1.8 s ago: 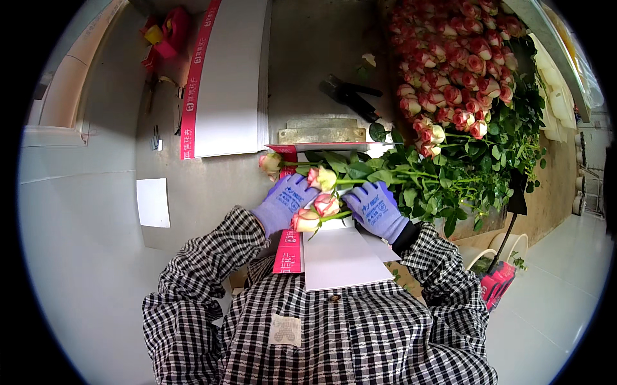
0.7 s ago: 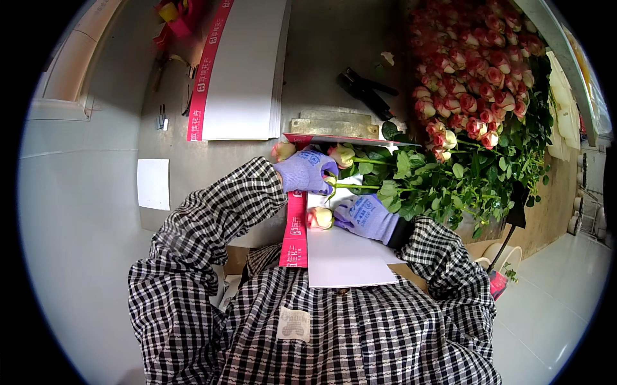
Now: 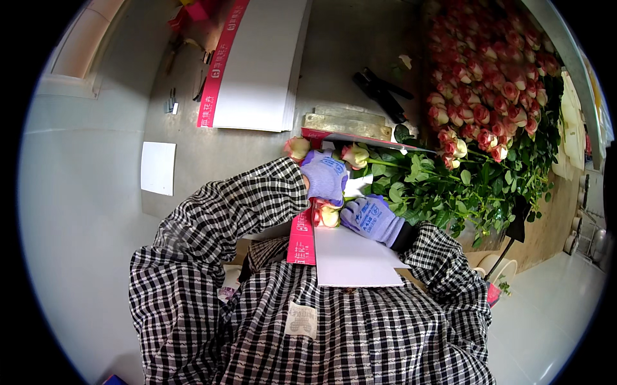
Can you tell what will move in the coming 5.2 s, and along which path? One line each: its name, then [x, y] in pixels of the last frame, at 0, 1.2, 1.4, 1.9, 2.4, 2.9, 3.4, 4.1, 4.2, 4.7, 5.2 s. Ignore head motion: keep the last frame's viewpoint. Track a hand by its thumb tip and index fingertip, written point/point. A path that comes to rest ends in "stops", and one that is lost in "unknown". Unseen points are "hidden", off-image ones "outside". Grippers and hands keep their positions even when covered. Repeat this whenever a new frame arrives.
pink and cream rose: [297, 148] [512, 150] [456, 190] [333, 178] [330, 189] [329, 187] [331, 183] [328, 189] stops
pink and cream rose: [355, 156] [568, 252] [524, 267] [389, 178] [435, 182] [336, 162] [335, 162] [328, 167] stops
left hand: [337, 202]/[330, 190] [334, 203]/[328, 194] [332, 201]/[330, 194] [336, 204]/[335, 155] [331, 206]/[340, 179] [329, 192]/[333, 171] [331, 187]/[322, 154] [331, 187]/[337, 159] stops
right hand: [348, 221]/[347, 213] [569, 254]/[586, 236] [535, 284]/[545, 263] [401, 193]/[398, 187] [446, 201]/[449, 185] [365, 179]/[360, 159] [364, 173]/[359, 161] [459, 193]/[458, 186] [465, 208]/[467, 201] [481, 187]/[488, 170] unknown

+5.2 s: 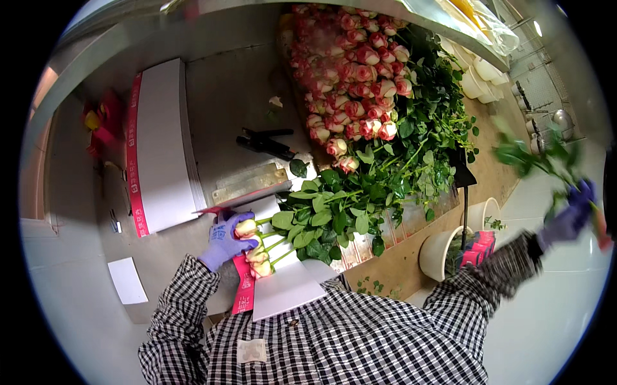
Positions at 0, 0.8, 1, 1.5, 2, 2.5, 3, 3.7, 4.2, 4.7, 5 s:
pink and blue cardboard bouquet wrapper: [272, 244] [272, 244] [272, 244] [272, 244] [262, 235] [268, 239] [267, 245] [266, 235] [265, 236] stops
white paper divider sheet: [286, 292] [286, 292] [286, 292] [285, 269] [270, 231] [275, 260] hidden hidden hidden hidden hidden
black plier stapler: [265, 144] [265, 144] [265, 144] [265, 144] [265, 144] [265, 144] [265, 144] [267, 143] [327, 213] [321, 210] [345, 182]
pink and cream rose: [602, 234] [246, 215] [247, 215] [246, 208] hidden hidden hidden hidden hidden hidden hidden
left hand: [255, 243]/[249, 216] [264, 238]/[254, 231] [262, 238]/[250, 231] [256, 230]/[251, 220] [265, 258]/[267, 231] [261, 236]/[259, 226] [263, 214]/[256, 202] [296, 272]/[275, 238] [295, 266]/[274, 240] [291, 266]/[273, 241] [266, 256]/[261, 234]
right hand: [586, 194]/[587, 181] [282, 212]/[260, 208] [277, 213]/[252, 209] [308, 272]/[299, 257] [275, 210]/[293, 199] [288, 242]/[276, 233] [266, 228]/[271, 209] [273, 151]/[276, 129] [351, 220]/[338, 195] [342, 216]/[333, 199] [338, 212]/[331, 190]

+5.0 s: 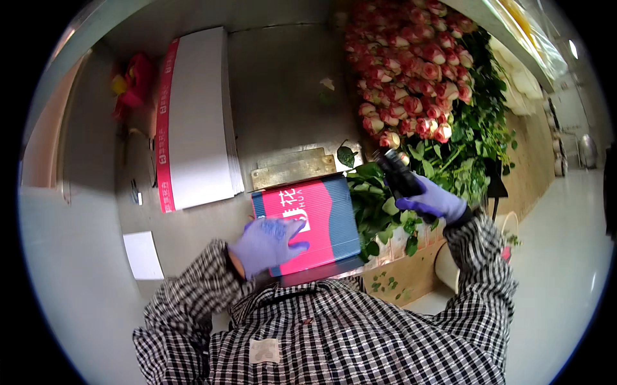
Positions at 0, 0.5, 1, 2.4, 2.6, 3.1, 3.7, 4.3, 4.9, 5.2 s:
pink and blue cardboard bouquet wrapper: [307, 224] [314, 231] [304, 232] [401, 224] [397, 215] [406, 217] [435, 221] [435, 205] [409, 199] [422, 198]
black plier stapler: [403, 180] [265, 258] [266, 293] [465, 257] [474, 258] [444, 179] [462, 188] [455, 168] [456, 238] [459, 237]
left hand: [309, 248]/[304, 223] [305, 227]/[308, 219] [274, 222]/[281, 218] [391, 238]/[374, 230] [379, 228]/[359, 206] [414, 190]/[409, 187] [440, 211]/[428, 212] [442, 171]/[430, 160] [417, 225]/[424, 206] [430, 235]/[437, 218]
right hand: [393, 210]/[385, 186] [247, 257]/[254, 256] [255, 303]/[268, 284] [459, 260]/[456, 262] [470, 266]/[465, 265] [442, 170]/[436, 164] [470, 180]/[454, 170] [464, 170]/[454, 152] [448, 242]/[442, 249] [443, 237]/[445, 244]

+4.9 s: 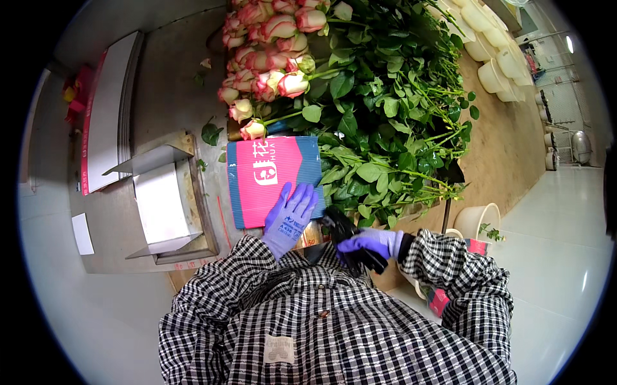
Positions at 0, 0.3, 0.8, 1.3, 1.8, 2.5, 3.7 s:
pink and blue cardboard bouquet wrapper: [275, 181] [272, 178] [273, 169] [274, 180] [251, 196] [302, 197] [330, 163]
black plier stapler: [353, 241] [353, 239] [347, 241] [361, 252] [168, 97] [193, 104] [193, 104]
left hand: [305, 217]/[312, 193] [315, 232]/[320, 208] [311, 205]/[314, 201] [310, 243]/[325, 236] [296, 230]/[292, 209] [350, 167]/[353, 142] [409, 187]/[411, 152]
right hand: [339, 244]/[338, 253] [331, 236]/[337, 247] [336, 251]/[331, 240] [349, 265]/[346, 249] [166, 116]/[184, 89] [424, 230]/[414, 229] [431, 169]/[419, 167]

